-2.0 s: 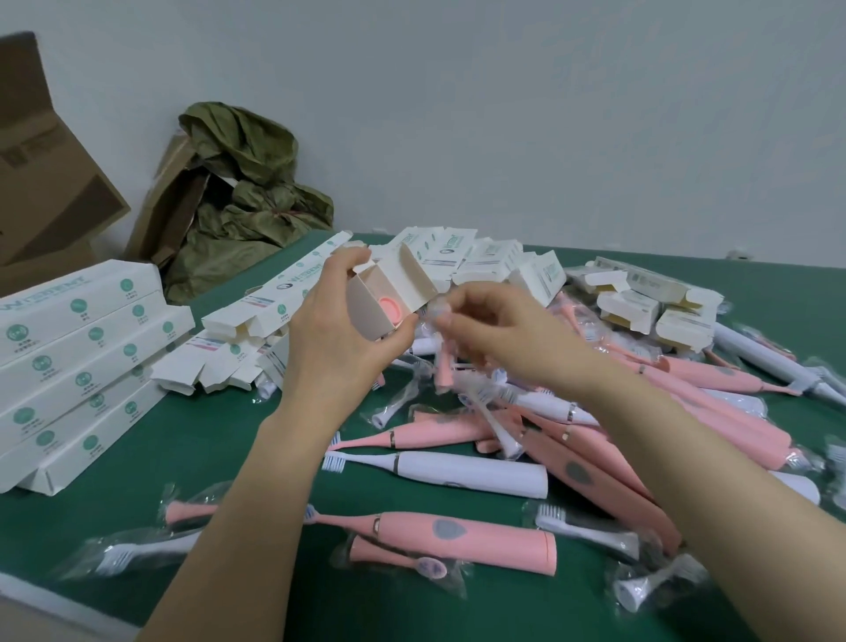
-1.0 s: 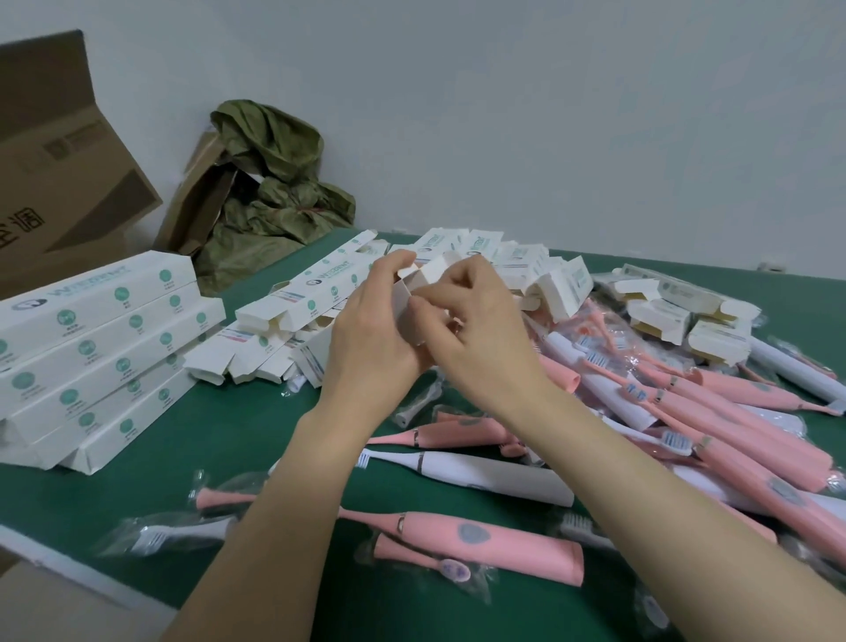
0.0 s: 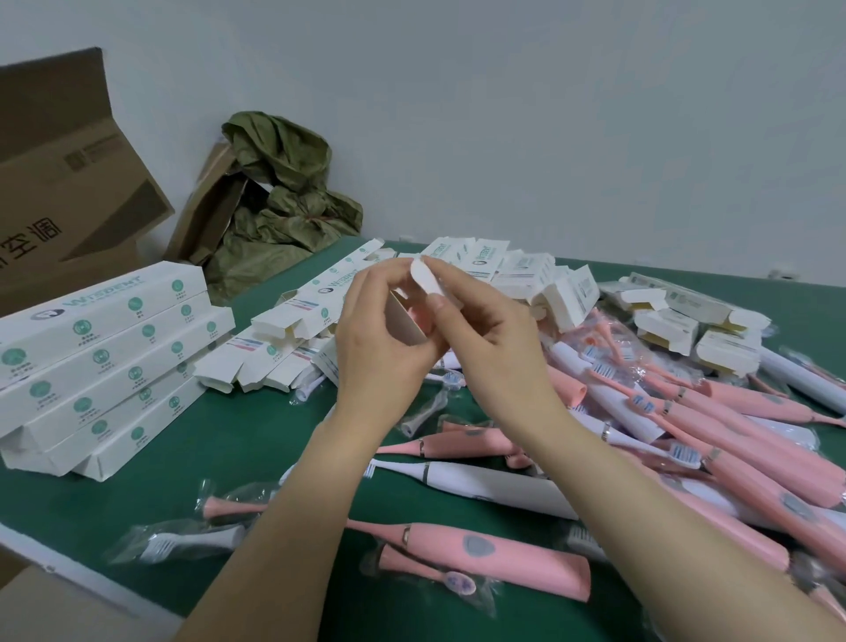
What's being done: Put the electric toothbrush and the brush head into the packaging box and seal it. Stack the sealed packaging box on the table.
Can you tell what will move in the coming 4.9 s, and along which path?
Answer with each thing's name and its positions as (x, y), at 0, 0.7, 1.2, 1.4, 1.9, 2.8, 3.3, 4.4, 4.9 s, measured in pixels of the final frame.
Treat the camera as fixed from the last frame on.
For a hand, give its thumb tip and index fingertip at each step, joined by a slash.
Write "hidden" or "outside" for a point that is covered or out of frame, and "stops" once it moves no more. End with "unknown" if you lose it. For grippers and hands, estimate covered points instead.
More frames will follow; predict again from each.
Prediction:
white Wisdent toothbrush box: (410, 307) (419, 301) (418, 292) (409, 286) (418, 303) (341, 182) (116, 272) (115, 265) (115, 265)
white Wisdent toothbrush box: (312, 302) (312, 302) (312, 302) (312, 302) (312, 302) (312, 302) (312, 302) (340, 277) (421, 80)
left hand: (445, 312)/(423, 274) (448, 319)/(400, 243) (450, 299)/(421, 252) (436, 284)/(410, 251) (463, 323)/(426, 262) (384, 237)/(335, 183) (152, 319)/(91, 289) (331, 325)/(292, 295) (449, 175)/(427, 116)
right hand: (431, 293)/(415, 258) (430, 295)/(423, 251) (443, 271)/(431, 244) (429, 280)/(414, 252) (445, 290)/(439, 263) (493, 280)/(491, 263) (452, 323)/(444, 297) (460, 364)/(447, 356) (512, 122)/(482, 98)

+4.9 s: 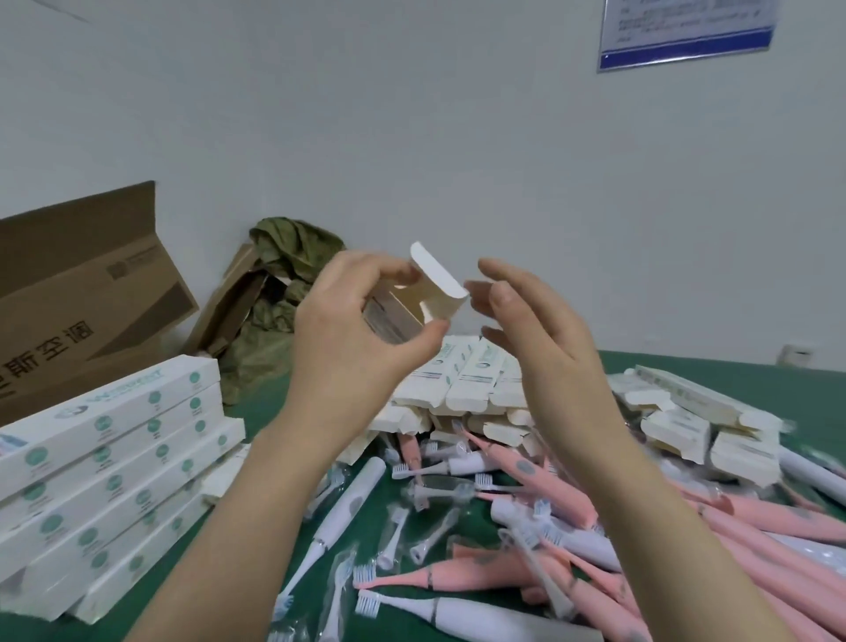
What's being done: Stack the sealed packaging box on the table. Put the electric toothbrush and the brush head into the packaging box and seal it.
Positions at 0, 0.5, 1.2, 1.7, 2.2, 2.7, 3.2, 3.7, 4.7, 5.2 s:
white Wisdent toothbrush box: (407, 302) (517, 322) (489, 311) (429, 360) (435, 427) (427, 453) (300, 465) (304, 488) (350, 480) (432, 458)
pink electric toothbrush: outside outside outside outside outside outside outside outside (432, 595) outside
wrapped white brush head: outside outside outside outside outside outside outside (241, 636) (292, 627) (292, 627)
left hand: (443, 320)/(421, 275) (536, 358)/(516, 284) (524, 347)/(505, 269) (391, 371)/(337, 320) (463, 415)/(459, 376) (449, 393)/(441, 390) (377, 363)/(367, 305) (397, 402)/(399, 344) (406, 368)/(397, 312) (469, 422)/(457, 368)
right hand: (493, 289)/(468, 260) (540, 290)/(527, 244) (529, 305)/(516, 251) (516, 359)/(509, 372) (491, 345)/(475, 386) (468, 362)/(444, 379) (385, 527)/(380, 539) outside/(235, 602) (427, 575)/(417, 540) (430, 620)/(470, 591)

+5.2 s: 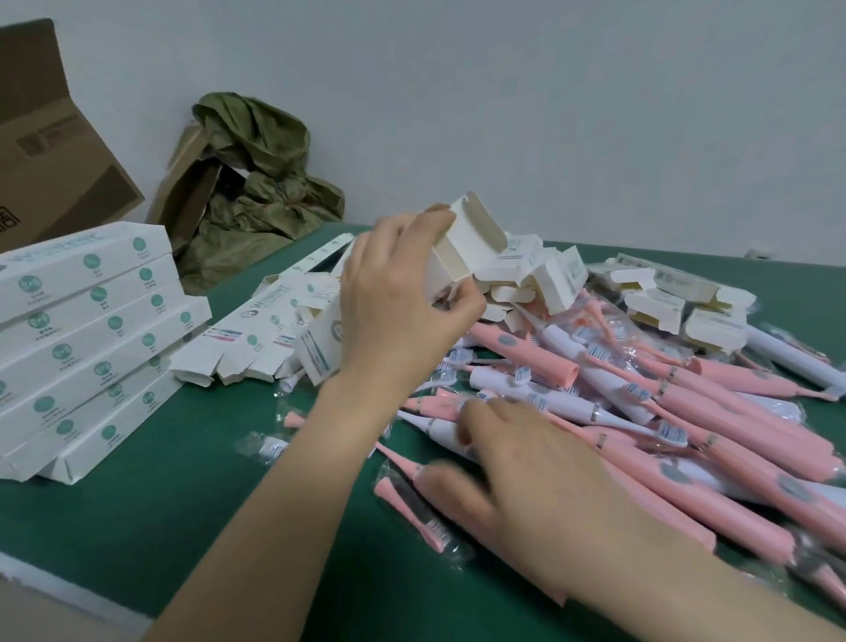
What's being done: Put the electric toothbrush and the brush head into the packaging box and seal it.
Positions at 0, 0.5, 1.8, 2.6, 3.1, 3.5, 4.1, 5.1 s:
white Wisdent toothbrush box: (430, 271) (361, 290) (369, 302) (330, 288) (369, 308) (375, 317) (341, 288) (351, 294)
white electric toothbrush: (449, 434) (481, 447) (443, 231) (354, 279) (400, 304) (385, 295) (362, 283) (373, 290)
wrapped white brush head: hidden hidden (469, 450) (441, 439) (438, 237) (411, 262) hidden hidden
wrapped white brush head: hidden hidden (382, 419) (382, 419) (382, 419) (382, 419) (382, 419) (428, 345)
pink electric toothbrush: (469, 516) (488, 516) stops
left hand: (459, 279)/(446, 222) (411, 285)/(402, 234) (411, 306)/(375, 227) (376, 283)/(318, 204) (415, 317)/(383, 234) (418, 331)/(385, 243) (385, 290)/(328, 208) (397, 302)/(344, 216)
right hand: (419, 457)/(457, 435) (495, 427)/(499, 410) (424, 226)/(467, 187) (456, 431)/(469, 431) (427, 241)/(435, 248) (388, 271)/(403, 290) (424, 268)/(385, 241) (409, 297)/(419, 312)

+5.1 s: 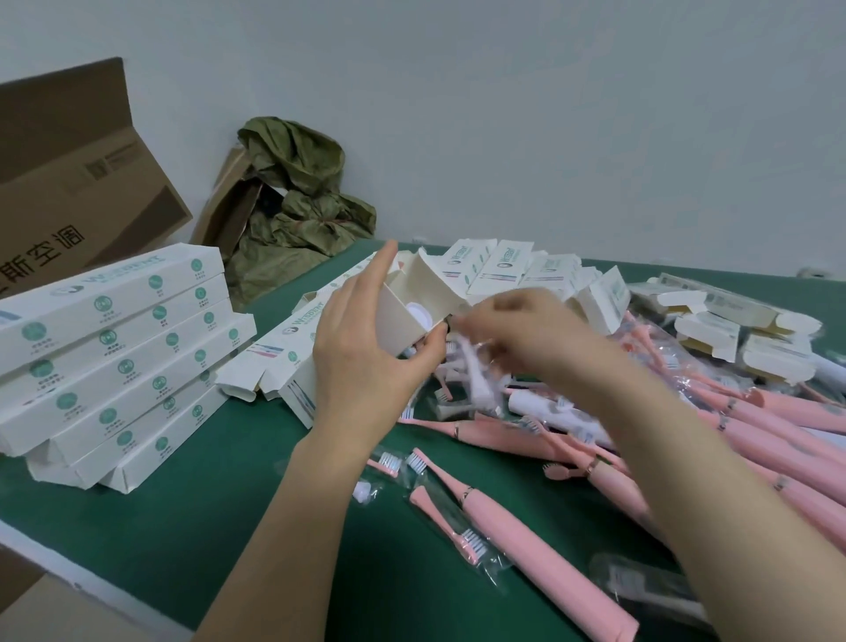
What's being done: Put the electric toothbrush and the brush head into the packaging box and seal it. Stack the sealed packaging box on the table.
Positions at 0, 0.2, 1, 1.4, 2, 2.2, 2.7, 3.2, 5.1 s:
white Wisdent toothbrush box: (106, 298) (106, 298) (106, 298) (106, 298) (106, 298) (106, 298) (106, 298) (106, 298) (77, 319)
white Wisdent toothbrush box: (394, 318) (416, 324) (419, 329) (414, 328) (445, 328) (435, 327) (439, 323) (444, 313) (66, 281)
wrapped white brush head: (476, 375) (488, 312) (445, 283) hidden hidden hidden hidden hidden hidden
stack of sealed white boxes: (130, 388) (130, 388) (130, 388) (130, 388) (130, 388) (130, 388) (130, 388) (130, 388) (101, 381)
left hand: (438, 325)/(389, 242) (467, 334)/(418, 249) (466, 339)/(411, 249) (459, 331)/(403, 247) (494, 364)/(451, 249) (469, 325)/(449, 275) (455, 355)/(419, 292) (472, 347)/(439, 306) (139, 278)/(108, 297)
right hand: (451, 321)/(461, 337) (488, 260)/(496, 265) (435, 282)/(448, 272) (423, 295)/(411, 287) (475, 273)/(481, 316) (466, 264)/(457, 315) (492, 268)/(456, 263) (473, 282)/(474, 237) (17, 469)/(199, 362)

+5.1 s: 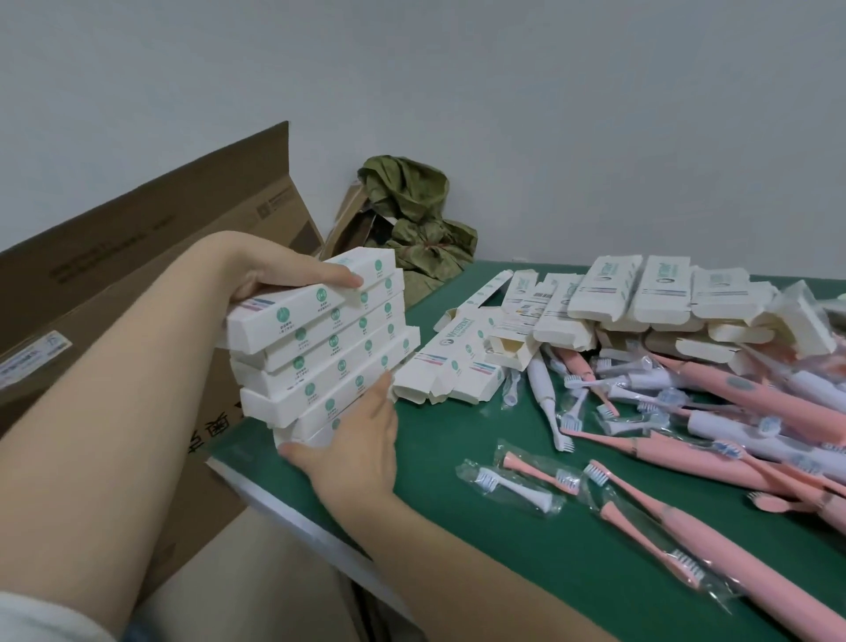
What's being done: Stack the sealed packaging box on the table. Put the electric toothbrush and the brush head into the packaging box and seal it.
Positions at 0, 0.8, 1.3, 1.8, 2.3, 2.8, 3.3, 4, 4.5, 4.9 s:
white Wisdent toothbrush box: (321, 327) (366, 305) (382, 298) (401, 282) (402, 276) (427, 273) stops
white Wisdent toothbrush box: (311, 298) (363, 281) (376, 275) (400, 260) (396, 254) (408, 253) stops
stack of sealed white boxes: (330, 377) (367, 355) (382, 342) (401, 326) (405, 320) (425, 328) stops
white Wisdent toothbrush box: (560, 311) (560, 311) (560, 311) (560, 311) (560, 311) (568, 288) (642, 218) (685, 219) (680, 224) (601, 238)
left hand: (358, 295)/(321, 312) (406, 268)/(380, 297) (422, 264)/(389, 287) (434, 254)/(405, 283) (432, 218)/(393, 245) (633, 322)/(585, 306) (679, 234)/(657, 175) (746, 240)/(732, 167) (723, 241)/(732, 185) (618, 142)/(543, 140)
right hand: (272, 442)/(387, 367) (363, 417)/(419, 352) (397, 398)/(432, 340) (414, 393)/(440, 347) (400, 392)/(430, 339) (647, 379)/(645, 392) (700, 214)/(710, 176) (747, 195)/(711, 160) (705, 222)/(708, 173) (679, 248)/(657, 278)

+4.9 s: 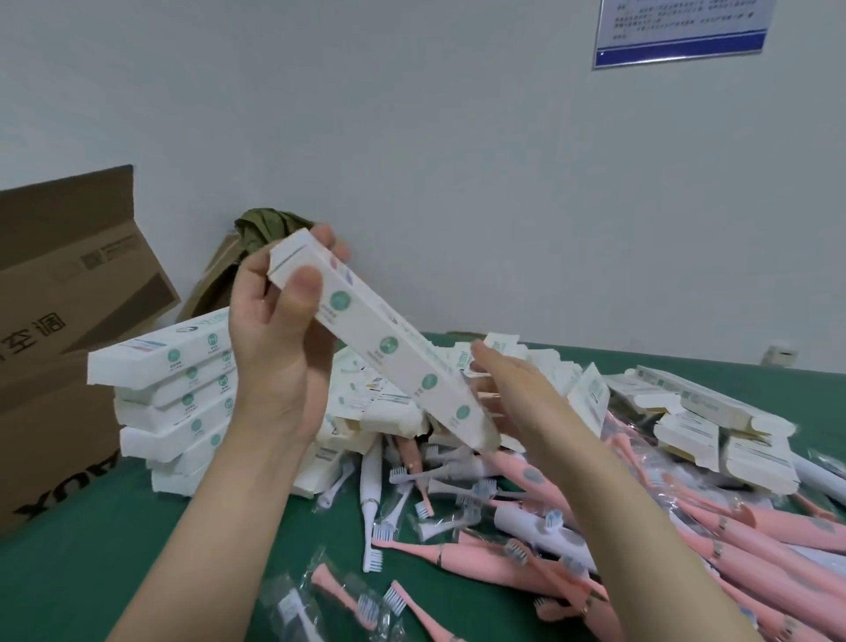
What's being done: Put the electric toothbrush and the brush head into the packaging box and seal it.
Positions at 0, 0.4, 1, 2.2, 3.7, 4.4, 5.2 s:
white Wisdent toothbrush box: (383, 342) (381, 396) (430, 352) (373, 363) (349, 393) (326, 379) (360, 401)
white electric toothbrush: (371, 483) (371, 483) (371, 483) (371, 483) (371, 483) (425, 453) (452, 378)
left hand: (333, 270)/(317, 242) (268, 334)/(308, 323) (289, 355)/(287, 328) (402, 365)/(382, 325) (378, 402)/(359, 360) (358, 385)/(337, 342) (395, 412)/(378, 364)
right hand: (469, 346)/(459, 371) (442, 385)/(444, 410) (533, 342)/(522, 348) (422, 488)/(404, 498) (408, 531)/(420, 526) (436, 364)/(431, 366) (445, 382)/(423, 350)

